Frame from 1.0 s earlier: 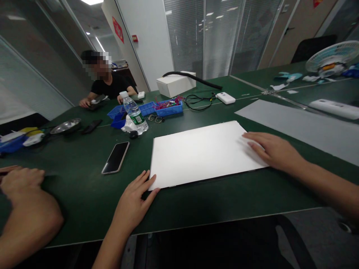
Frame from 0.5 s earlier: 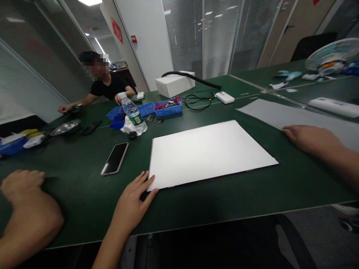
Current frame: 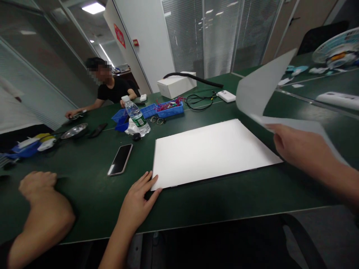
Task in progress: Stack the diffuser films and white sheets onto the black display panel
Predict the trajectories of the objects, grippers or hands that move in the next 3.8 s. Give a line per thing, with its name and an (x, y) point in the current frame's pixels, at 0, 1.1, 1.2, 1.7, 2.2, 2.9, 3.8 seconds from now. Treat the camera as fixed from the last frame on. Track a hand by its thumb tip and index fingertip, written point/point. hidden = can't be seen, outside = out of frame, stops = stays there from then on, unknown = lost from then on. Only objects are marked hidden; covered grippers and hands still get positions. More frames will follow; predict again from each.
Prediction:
black display panel: hidden hidden hidden hidden hidden (218, 154) (211, 158)
white sheet: (209, 152) (209, 152) (209, 152) (209, 152) (209, 152) (216, 149) (210, 153)
translucent diffuser film: (275, 108) (212, 152) (211, 152) (209, 152) (212, 152) (219, 148) (207, 153)
left hand: (160, 189)/(158, 177) (160, 191)/(157, 176) (159, 190)/(158, 176) (160, 190)/(158, 176) (160, 190)/(157, 176) (159, 190)/(155, 175) (144, 188)/(146, 176)
right hand: (273, 138)/(268, 128) (226, 175)/(214, 171) (227, 174)/(214, 170) (255, 170)/(252, 145) unknown

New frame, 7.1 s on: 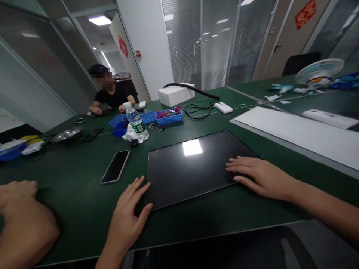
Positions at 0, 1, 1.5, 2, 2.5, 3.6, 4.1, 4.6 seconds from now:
translucent diffuser film: (303, 134) (287, 130) (253, 118) (201, 159) (198, 160) (187, 162) stops
translucent diffuser film: hidden hidden (275, 131) (275, 131) (275, 131) hidden hidden (233, 128)
left hand: (150, 203)/(149, 184) (154, 196)/(149, 181) (154, 196)/(148, 180) (154, 197)/(144, 178) (155, 198)/(151, 183) stops
right hand: (237, 176)/(226, 170) (281, 137)/(285, 140) (269, 147)/(262, 142) (228, 182)/(215, 177) (223, 189)/(211, 178) unknown

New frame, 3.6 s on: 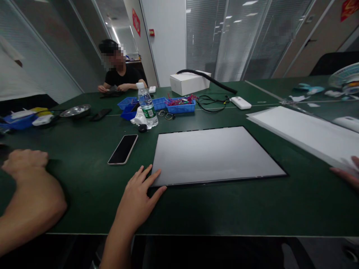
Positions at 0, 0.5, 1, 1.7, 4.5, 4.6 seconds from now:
translucent diffuser film: hidden hidden (262, 124) (218, 155) (215, 154) (215, 154)

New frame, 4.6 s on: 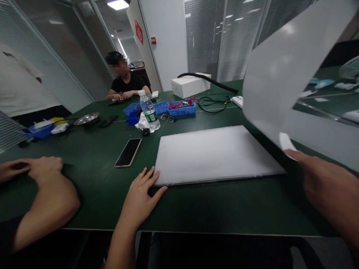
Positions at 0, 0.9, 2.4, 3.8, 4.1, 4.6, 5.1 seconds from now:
translucent diffuser film: (320, 138) (320, 138) (320, 138) (320, 138) (320, 138) (263, 132) (247, 131)
left hand: (164, 187)/(160, 173) (164, 186)/(154, 167) (162, 186)/(159, 173) stops

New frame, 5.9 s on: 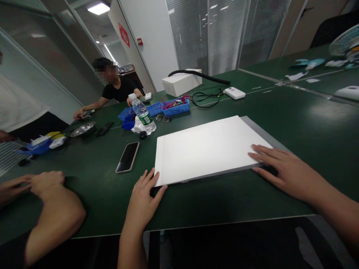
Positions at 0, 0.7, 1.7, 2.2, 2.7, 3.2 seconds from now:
black display panel: hidden hidden hidden hidden (212, 153) (221, 154)
white sheet: (208, 149) (208, 149) (208, 149) (208, 149) (212, 149) (221, 149)
translucent diffuser film: (220, 148) (211, 149) (210, 150) (210, 150) (212, 149) (221, 149)
right hand: (257, 169)/(247, 156) (256, 166)/(260, 148) (258, 164)/(266, 145) (260, 161)/(267, 145) (288, 150)/(283, 138) (299, 148)/(306, 145)

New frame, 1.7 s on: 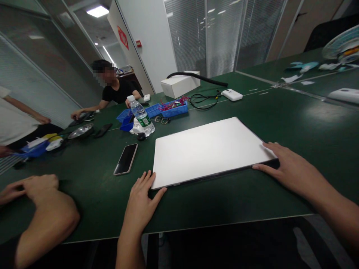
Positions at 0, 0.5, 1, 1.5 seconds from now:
black display panel: hidden hidden (210, 154) (219, 154)
white sheet: (208, 151) (208, 151) (210, 150) (219, 150)
translucent diffuser film: (208, 151) (208, 151) (210, 150) (219, 150)
right hand: (255, 164)/(262, 146) (257, 161)/(263, 145) (283, 150)/(279, 139) (294, 149)/(301, 145)

